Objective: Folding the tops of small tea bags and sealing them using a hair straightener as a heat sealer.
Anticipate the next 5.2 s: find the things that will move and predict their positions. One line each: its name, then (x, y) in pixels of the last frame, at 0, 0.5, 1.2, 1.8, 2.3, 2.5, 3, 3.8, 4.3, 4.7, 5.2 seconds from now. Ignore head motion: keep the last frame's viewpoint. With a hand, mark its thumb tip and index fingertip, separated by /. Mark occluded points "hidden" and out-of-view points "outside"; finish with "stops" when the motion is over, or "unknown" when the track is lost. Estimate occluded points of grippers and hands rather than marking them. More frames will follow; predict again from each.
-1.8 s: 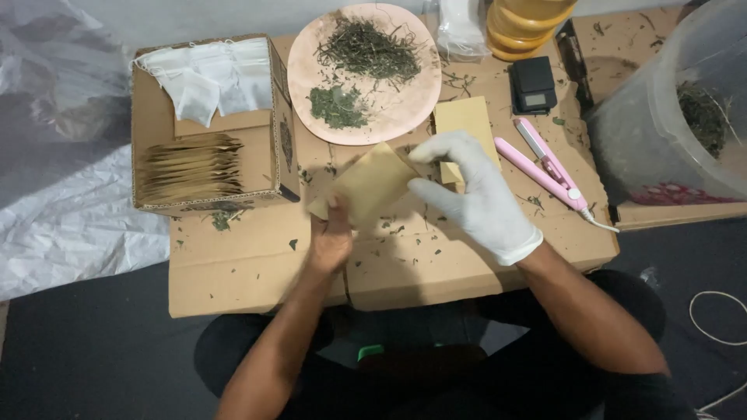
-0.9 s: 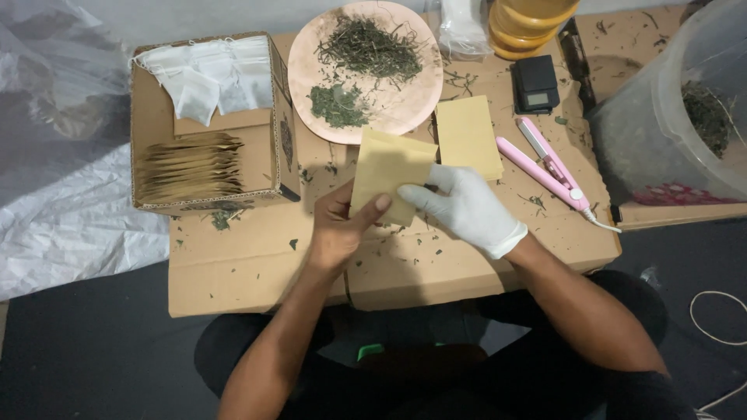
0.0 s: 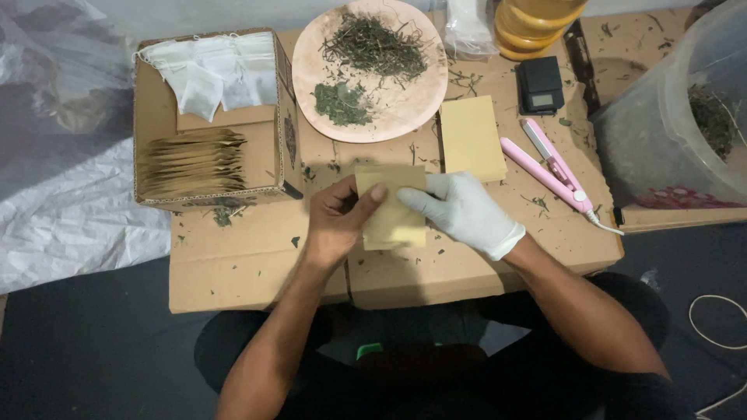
brown paper pouch: (391, 205) (388, 208) (394, 182) (389, 199) (395, 210) (395, 218) (392, 226) (393, 173) (388, 170) (387, 173) (392, 184)
pink hair straightener: (553, 173) (553, 173) (553, 173) (553, 173) (553, 173) (553, 173) (553, 173) (548, 163) (551, 162) (543, 171) (432, 166)
left hand: (383, 189)/(385, 196) (365, 179)/(366, 194) (389, 197)/(386, 211) (377, 189)/(374, 205) (378, 192)/(375, 207) (377, 192)/(375, 204) (378, 196)/(377, 203) (371, 184)/(375, 181) (367, 181)/(373, 176) (367, 183)/(372, 176) (374, 183)/(378, 180)
right hand: (400, 192)/(419, 214) (396, 208)/(408, 219) (402, 197)/(407, 210) (401, 204)/(406, 212) (401, 197)/(403, 206) (400, 203)/(402, 209) (406, 192)/(403, 201) (534, 163)/(573, 139) (544, 180)/(567, 164) (548, 198)/(551, 166) (429, 195)/(425, 152)

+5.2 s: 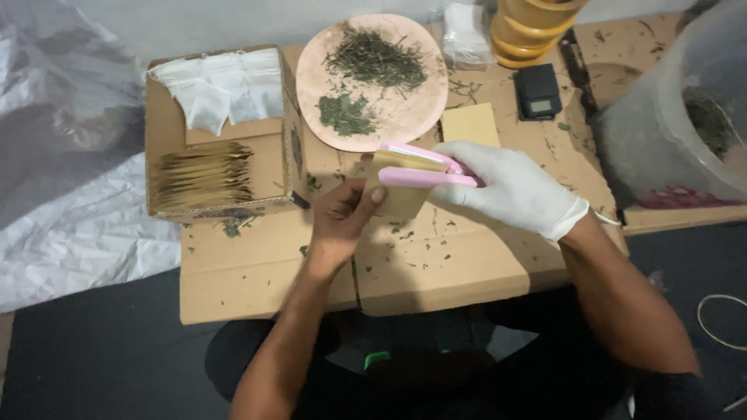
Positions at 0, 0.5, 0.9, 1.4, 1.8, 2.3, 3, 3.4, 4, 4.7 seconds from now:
pink hair straightener: (438, 171) (438, 168) (436, 170) (436, 170) (435, 169) (437, 169) (411, 195) (413, 196) (412, 195) (410, 202)
left hand: (381, 190)/(385, 187) (383, 194)/(387, 190) (383, 194)/(388, 192) (385, 195)/(388, 192) (384, 197)/(387, 195) (385, 197)/(389, 195) (378, 193)/(381, 176) (391, 199)/(386, 183) (394, 202)/(385, 183) (388, 195)/(382, 188)
right hand: (435, 199)/(430, 158) (437, 193)/(430, 160) (432, 195)/(425, 162) (431, 192)/(426, 165) (434, 194)/(428, 164) (434, 193)/(428, 165) (406, 206)/(410, 186) (407, 207)/(411, 188) (409, 206)/(408, 186) (404, 209)/(407, 193)

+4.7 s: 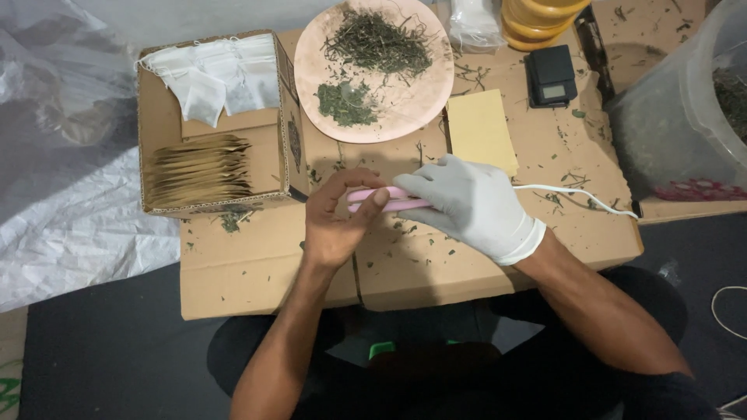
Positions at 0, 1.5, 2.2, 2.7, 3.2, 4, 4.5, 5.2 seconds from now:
brown paper pouch: (391, 199) (392, 202) (384, 201) (383, 198) (375, 194) stops
left hand: (383, 191)/(377, 183) (372, 195)/(376, 196) (366, 193)/(370, 197) (367, 190)/(373, 189) (389, 217)/(374, 172) (379, 216)/(369, 190) (369, 212)/(365, 188) (376, 222)/(365, 177)
right hand: (399, 207)/(402, 189) (403, 218)/(400, 197) (406, 220)/(386, 185) (408, 219)/(395, 192) (407, 214)/(397, 187) (412, 213)/(402, 188) stops

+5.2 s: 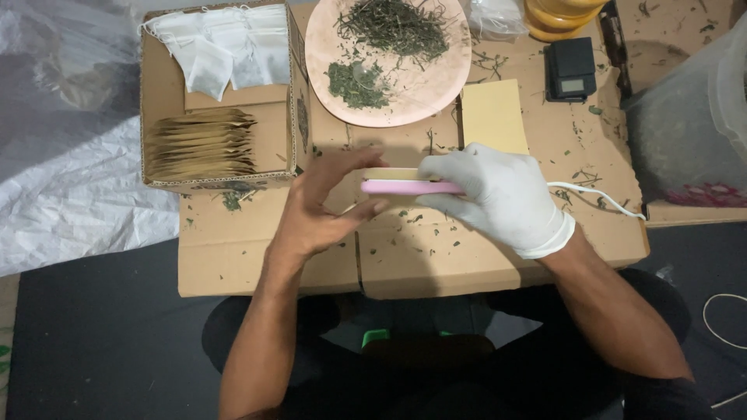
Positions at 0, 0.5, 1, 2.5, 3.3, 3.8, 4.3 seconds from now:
brown paper pouch: (392, 175) (394, 179) (402, 179) (409, 186) (407, 180) (407, 190) (406, 196)
pink hair straightener: (419, 186) (418, 188) (418, 185) (422, 184) (425, 179) (428, 174) (433, 170)
left hand: (386, 205)/(379, 158) (389, 202)/(388, 169) (388, 198)/(388, 169) (389, 200)/(404, 193) (374, 188)/(381, 184) (364, 181)/(359, 158) (377, 190)/(380, 170)
right hand: (424, 198)/(415, 168) (424, 200)/(413, 169) (420, 202)/(418, 157) (424, 199)/(422, 168) (434, 195)/(430, 161) (436, 194)/(434, 158) (437, 197)/(439, 159)

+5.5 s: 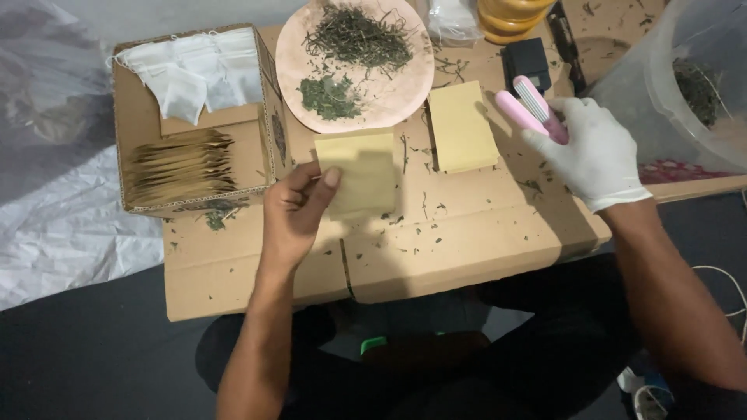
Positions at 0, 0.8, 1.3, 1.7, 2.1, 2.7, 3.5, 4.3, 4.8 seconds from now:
brown paper pouch: (357, 173) (352, 163) (347, 155) (341, 146) (347, 145) (379, 191) (154, 69) (179, 106) (181, 116)
pink hair straightener: (539, 118) (531, 137) (532, 150) stops
left hand: (335, 177)/(339, 175) (328, 171)/(339, 164) (319, 169)/(334, 163) (316, 165)/(323, 152) (322, 165)/(325, 148) (375, 199)/(379, 180) (113, 76)/(119, 53) (147, 98)/(151, 90) (156, 110)/(158, 107)
right hand: (533, 138)/(554, 113) (520, 153)/(547, 140) (489, 151)/(484, 131) (402, 171)/(396, 147) (408, 159)/(406, 153) (392, 190)/(401, 183) (377, 199)/(368, 185) (374, 189)/(366, 177) (376, 189)/(365, 175)

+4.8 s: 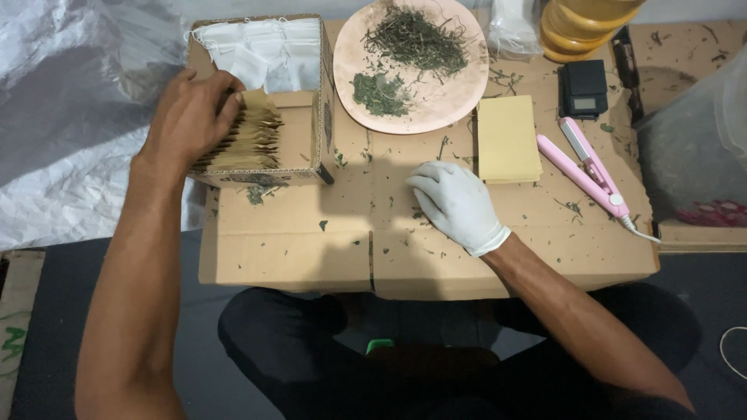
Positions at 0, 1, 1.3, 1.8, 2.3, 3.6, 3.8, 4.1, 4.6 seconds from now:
brown paper pouch: (252, 103) (267, 106) (268, 108) hidden hidden hidden hidden hidden hidden
white tea bag: (246, 68) (246, 68) (246, 68) (246, 68) (248, 59) (246, 54) (243, 50) (236, 20) (395, 169)
left hand: (232, 95)/(234, 92) (264, 96)/(251, 110) (261, 96)/(255, 109) (218, 72)/(218, 65) (253, 78)/(231, 71) (232, 78)/(232, 73) (225, 62)/(223, 61) (222, 54)/(217, 48) (356, 183)/(369, 165)
right hand: (420, 195)/(411, 180) (415, 190)/(408, 180) (415, 190)/(409, 182) (417, 193)/(410, 180) (415, 193)/(409, 179) (418, 193)/(411, 179) (418, 192)/(412, 180) (419, 192)/(413, 179) (444, 161)/(432, 140)

